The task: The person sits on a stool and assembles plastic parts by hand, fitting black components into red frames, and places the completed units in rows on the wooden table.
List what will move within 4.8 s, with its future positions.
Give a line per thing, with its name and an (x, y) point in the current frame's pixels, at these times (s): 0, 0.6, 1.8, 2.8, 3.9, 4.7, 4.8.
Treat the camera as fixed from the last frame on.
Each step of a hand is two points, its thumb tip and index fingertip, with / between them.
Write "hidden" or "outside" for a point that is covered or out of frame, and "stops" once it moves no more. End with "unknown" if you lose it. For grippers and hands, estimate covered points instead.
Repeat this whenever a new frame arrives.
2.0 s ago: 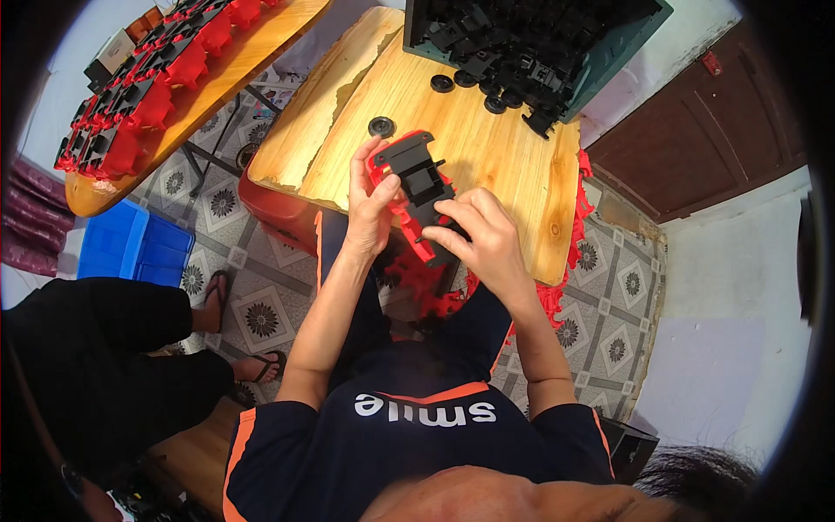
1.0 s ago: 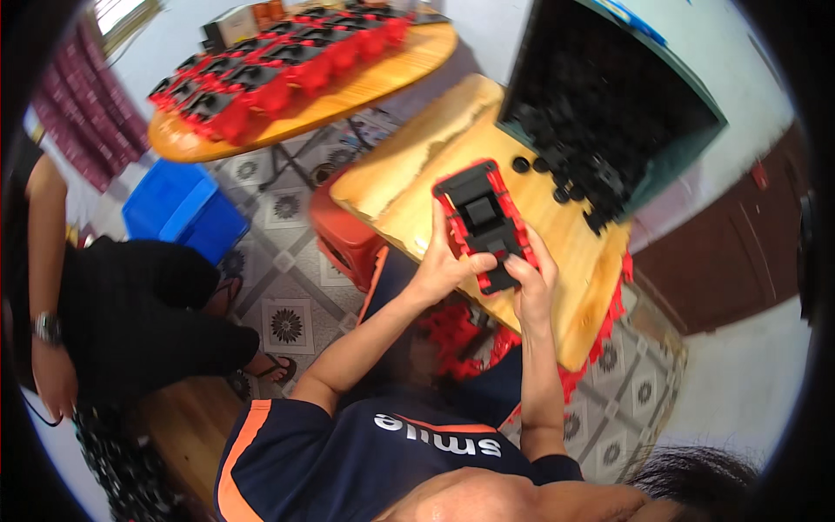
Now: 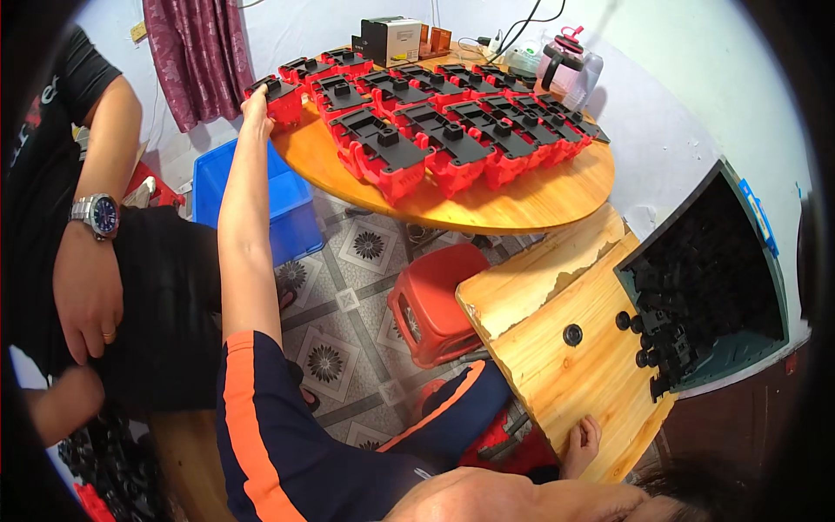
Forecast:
bunch of red plastic frames: hidden hidden hidden (618, 439) (687, 468) (644, 344) (631, 340)
left hand: (255, 83)/(259, 85) (268, 75)/(272, 75) (214, 146)/(223, 141) (565, 396)/(578, 381) (569, 408)/(580, 395) (381, 403)/(377, 386) (377, 430)/(374, 406)
right hand: (576, 427)/(580, 419) (574, 432)/(579, 424) (562, 427)/(572, 419) (604, 459)/(632, 457) (651, 481)/(681, 480) (652, 385)/(673, 350) (649, 369)/(672, 338)

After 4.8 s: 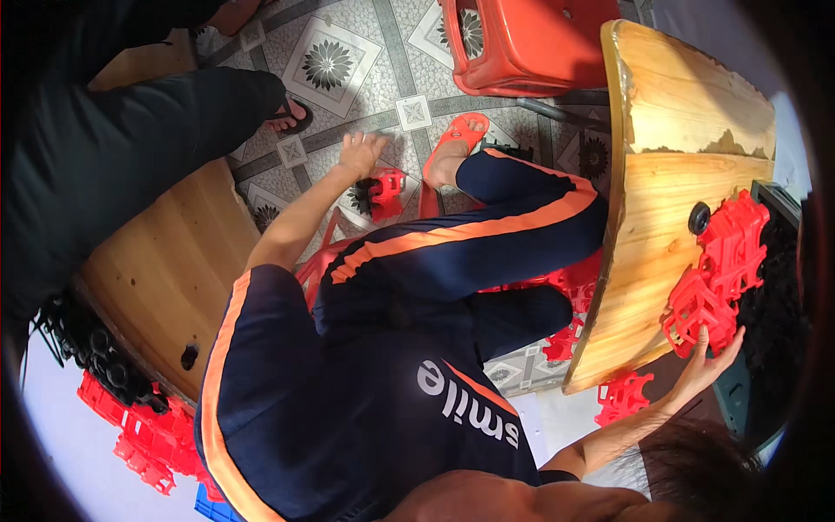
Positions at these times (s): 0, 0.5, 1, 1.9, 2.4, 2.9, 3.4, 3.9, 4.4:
red plastic car frame: (386, 192) (381, 197) (529, 107) (670, 326) (665, 300) (655, 300) (666, 329) (640, 349) (679, 365)
black plastic chassis plate: (363, 196) (359, 175) (497, 55) (665, 365) (658, 350) (652, 355) (672, 418) (700, 423) (688, 387)
left hand: (383, 170)/(387, 136) (391, 189)/(372, 169) (479, 138)/(488, 115) (617, 299)/(676, 254) (673, 283)/(677, 193) (663, 287)/(670, 229) (658, 297)/(679, 247) (663, 284)/(650, 294) (653, 327)/(687, 272)
right hand: (708, 327)/(740, 327) (657, 338)/(690, 342) (574, 317)/(635, 309) (674, 298)/(689, 279) (678, 297)/(692, 277) (658, 301)/(664, 293) (640, 370)/(658, 368) (677, 371)/(695, 372) (670, 336)/(684, 338)

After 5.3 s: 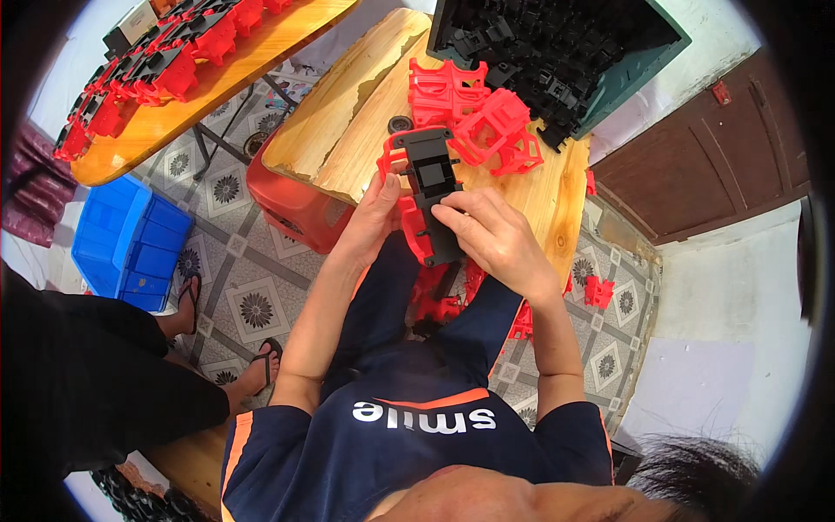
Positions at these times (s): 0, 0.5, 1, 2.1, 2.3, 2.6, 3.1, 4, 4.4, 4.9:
red plastic car frame: (407, 202) (422, 207) (410, 200) (335, 144) (337, 148) (339, 138) (394, 175) outside (233, 12) (242, 20)
black plastic chassis plate: (433, 193) (427, 206) (412, 200) (329, 158) (331, 167) (334, 154) (396, 174) outside outside outside
left hand: (389, 170)/(411, 162) (423, 193)/(403, 152) (377, 169)/(394, 156) (310, 141)/(317, 132) (313, 150)/(317, 142) (323, 136)/(321, 137) (391, 143)/(361, 154) outside/(163, 19) (144, 29)/(120, 56) (121, 74)/(105, 88)
right hand: (467, 232)/(444, 207) (449, 214)/(452, 178) (445, 210)/(448, 164) (495, 250)/(502, 209) (495, 253)/(501, 213) (489, 256)/(495, 218) (477, 201)/(463, 206) (224, 12)/outside (203, 25)/(266, 2) (214, 26)/(279, 5)

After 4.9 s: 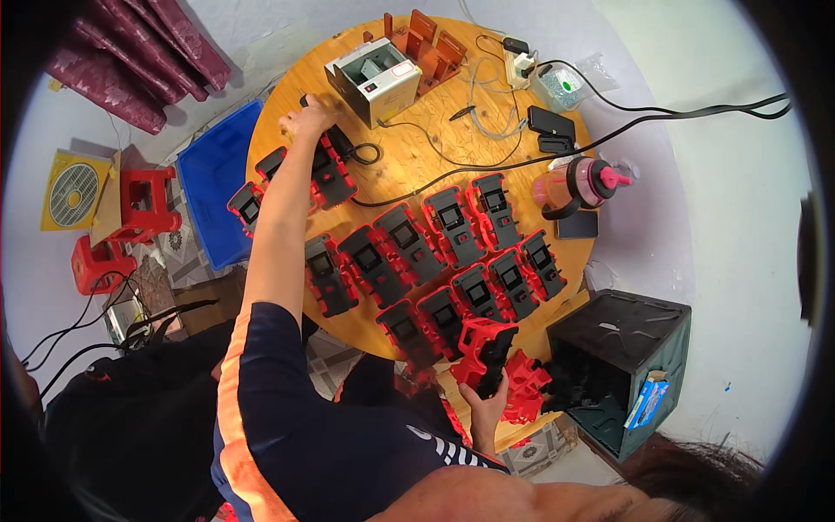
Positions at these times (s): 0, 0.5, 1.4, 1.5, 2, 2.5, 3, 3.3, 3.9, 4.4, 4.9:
red and black assembled toy car body: (247, 206) (247, 206) (247, 206) (247, 206) (247, 206) (261, 207) (265, 193) stops
red plastic car frame: (478, 352) (479, 354) (480, 345) (481, 345) (483, 348) (478, 348) (428, 342) (355, 327) (331, 279) (335, 257) (335, 257)
black plastic chassis plate: (494, 360) (495, 362) (498, 354) (499, 355) (500, 357) (495, 356) (451, 352) (360, 328) (331, 279) (335, 257) (335, 257)
red and black assembled toy car body: (330, 174) (330, 174) (344, 157) stops
red and black assembled toy car body: (274, 170) (274, 170) (274, 170) (274, 170) (296, 179) stops
red and black assembled toy car body: (329, 275) (329, 275) (329, 275) (329, 275) (329, 275) (329, 275) (325, 270) (291, 280) (295, 300) (297, 278) (303, 276)
black corded handheld tool: (331, 130) (347, 115) stops
left hand: (337, 111)/(308, 98) (347, 96)/(333, 105) (341, 198)/(335, 126) (331, 203)/(324, 126) (300, 214)/(291, 138) (265, 209)/(238, 207) (340, 271)/(288, 244) (311, 292)/(264, 271) (327, 308)/(269, 289) (335, 285)/(272, 265) (338, 292)/(275, 272)
right hand: (461, 385)/(497, 365) (461, 388)/(500, 370) (464, 380)/(506, 357) (466, 382)/(508, 360) (465, 383)/(506, 361) (459, 384)/(500, 359) (429, 388)/(467, 352) (371, 369)/(389, 325) (345, 318)/(364, 277) (390, 267)/(418, 224) (470, 236)/(505, 200)

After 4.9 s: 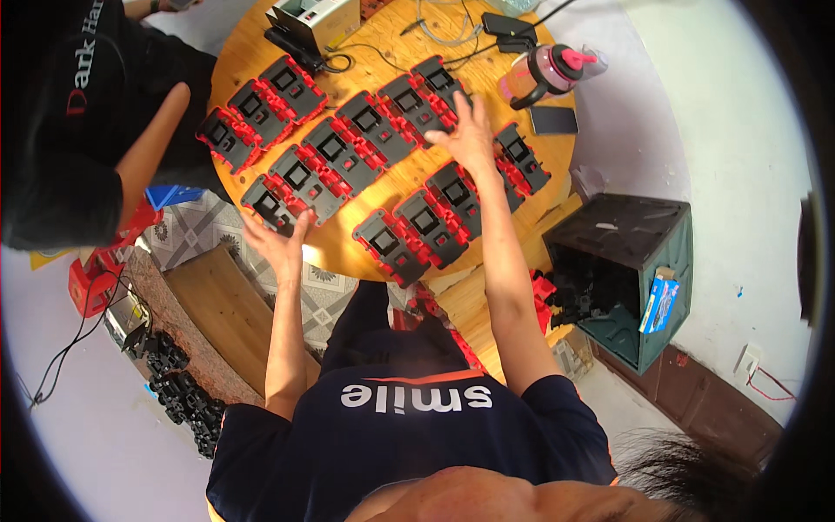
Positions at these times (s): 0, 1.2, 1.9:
red and black assembled toy car body: (271, 209) (247, 215) (236, 201)
left hand: (311, 219)/(246, 214) (295, 213)/(272, 207) (271, 193)/(241, 186)
right hand: (436, 137)/(466, 97) (479, 214)/(502, 213) (409, 264)/(419, 248)

